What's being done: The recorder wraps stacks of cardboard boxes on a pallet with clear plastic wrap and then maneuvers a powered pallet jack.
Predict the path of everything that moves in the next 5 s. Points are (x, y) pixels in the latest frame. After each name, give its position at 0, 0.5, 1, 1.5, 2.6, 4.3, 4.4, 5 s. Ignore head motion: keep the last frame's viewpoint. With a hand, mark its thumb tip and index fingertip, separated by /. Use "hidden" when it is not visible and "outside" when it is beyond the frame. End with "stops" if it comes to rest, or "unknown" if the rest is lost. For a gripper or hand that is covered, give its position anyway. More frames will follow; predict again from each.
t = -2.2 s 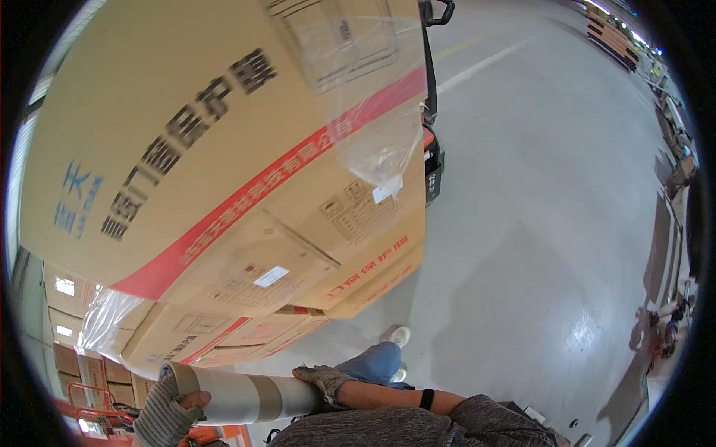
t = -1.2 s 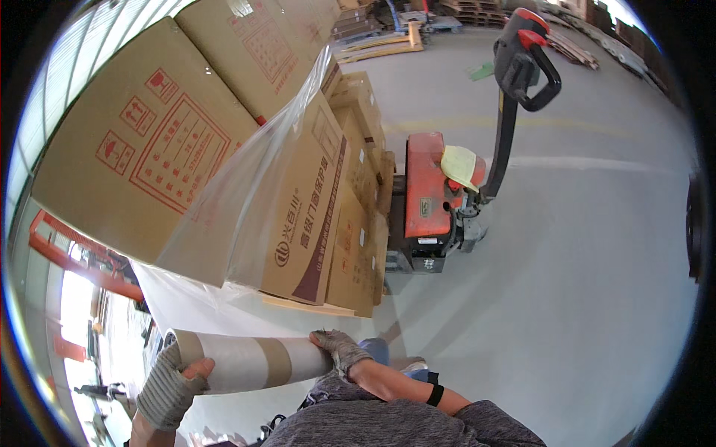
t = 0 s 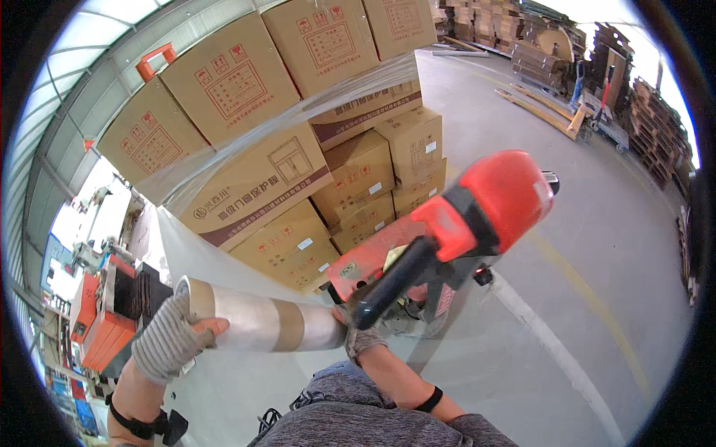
roll of clear plastic wrap: (264, 322) (323, 238) (321, 215) (321, 198) (474, 89) (423, 37) (423, 36) (392, 30)
left hand: (224, 327)/(220, 306) (302, 226)/(283, 220) (271, 188)/(262, 195) (272, 172)/(262, 185) (489, 40)/(477, 47) (418, 10)/(417, 9) (416, 10)/(415, 10) (385, 10)/(382, 11)
right hand: (330, 306)/(333, 301) (416, 332)/(407, 323) (510, 250)/(503, 250) (377, 189)/(367, 199) (444, 110)/(439, 122) (411, 59)/(418, 68) (410, 58)/(417, 68) (385, 49)/(390, 57)

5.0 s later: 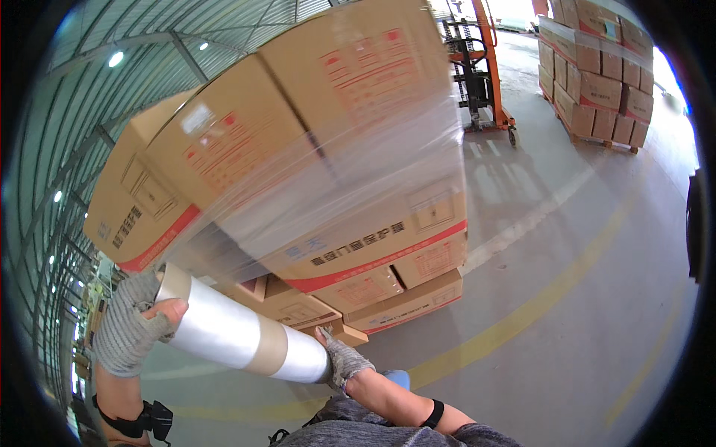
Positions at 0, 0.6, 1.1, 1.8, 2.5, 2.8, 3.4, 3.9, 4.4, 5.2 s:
roll of clear plastic wrap: (248, 339) (506, 154) (504, 131) (463, 56) (437, 58) (415, 70) (407, 51) (404, 51) (404, 53) (403, 80)
left hand: (178, 307)/(173, 277) (490, 127)/(466, 128) (519, 66)/(505, 67) (455, 48)/(449, 54) (433, 43)/(429, 47) (409, 46)/(406, 51) (409, 49)/(411, 52) (407, 50)/(409, 53) (407, 52)/(406, 54) (398, 52)/(399, 55)

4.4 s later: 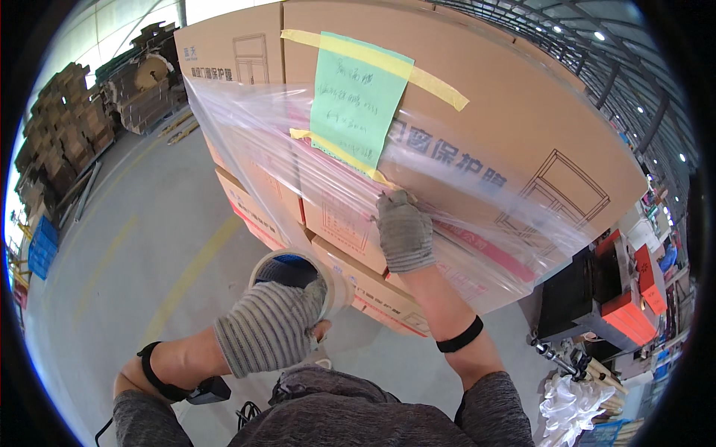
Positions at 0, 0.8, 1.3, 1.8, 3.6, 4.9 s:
roll of clear plastic wrap: (315, 286) (327, 274) (370, 329) (476, 319) (568, 169) (506, 103)
left hand: (325, 328)/(317, 303) (352, 303)/(338, 287) (440, 350)/(411, 343) (534, 322)/(516, 321) (572, 161)/(564, 160) (511, 80)/(508, 81)
right hand: (383, 214)/(385, 203) (364, 269)/(362, 266) (381, 310)/(367, 316) (460, 323)/(451, 324) (567, 166)/(560, 165) (490, 122)/(490, 125)

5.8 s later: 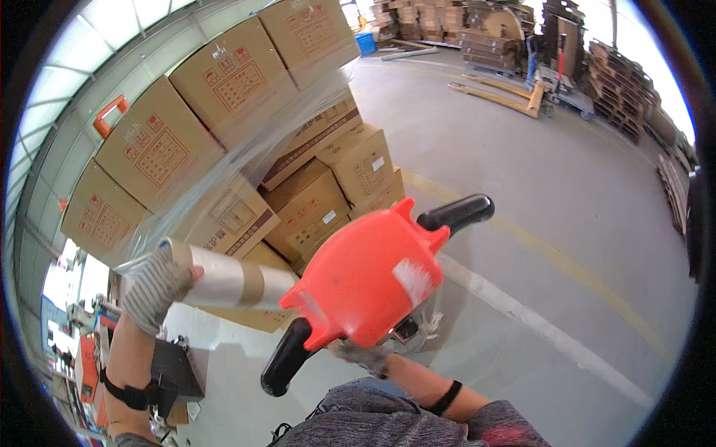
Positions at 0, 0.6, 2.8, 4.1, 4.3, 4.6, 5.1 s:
roll of clear plastic wrap: (237, 282) (233, 282) (384, 97) (318, 57) (307, 60) (284, 68) (278, 66)
right hand: (340, 351)/(337, 349) (470, 235)/(466, 237) (380, 99)/(381, 111) (320, 74)/(322, 78) (309, 78)/(311, 81) (287, 84)/(288, 87) (275, 82)/(278, 86)

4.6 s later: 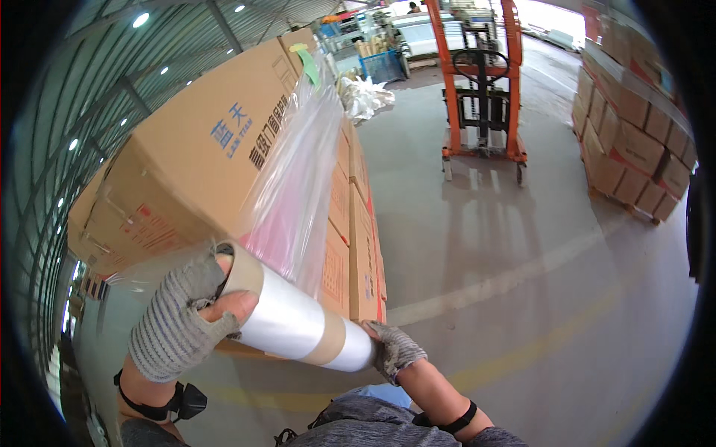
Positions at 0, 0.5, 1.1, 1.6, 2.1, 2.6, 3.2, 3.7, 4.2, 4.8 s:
roll of clear plastic wrap: (302, 322) (331, 300) (377, 241) (399, 202) (401, 90) (361, 87) (350, 81) (333, 81) (333, 76) (345, 62)
left hand: (250, 309)/(238, 275) (278, 287)/(250, 294) (425, 302)/(414, 309) (451, 193)/(426, 233) (414, 43)/(382, 45) (360, 50)/(347, 54) (342, 52)/(334, 57) (324, 60)/(315, 61) (324, 55)/(324, 57) (346, 60)/(350, 64)
right hand: (365, 322)/(359, 322) (361, 274)/(355, 285) (328, 201)/(311, 194) (361, 193)/(360, 198) (393, 118)/(388, 130) (366, 117)/(363, 127) (355, 104)/(355, 113) (337, 101)/(338, 107) (332, 102)/(332, 108) (325, 76)/(321, 74)

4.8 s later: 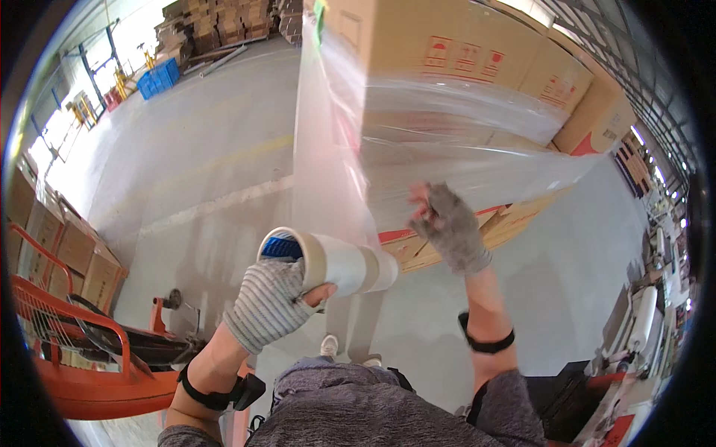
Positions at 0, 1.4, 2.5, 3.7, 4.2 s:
roll of clear plastic wrap: (333, 265) (351, 240) (395, 285) (435, 281) (456, 290)
left hand: (331, 284)/(318, 275) (330, 221)/(326, 218) (380, 306)/(376, 300) (430, 313)/(417, 304) (471, 325)/(464, 317)
right hand: (407, 228)/(409, 200) (333, 193)/(339, 181) (388, 216)/(396, 203) (377, 224)/(368, 220) (354, 222)/(347, 215)

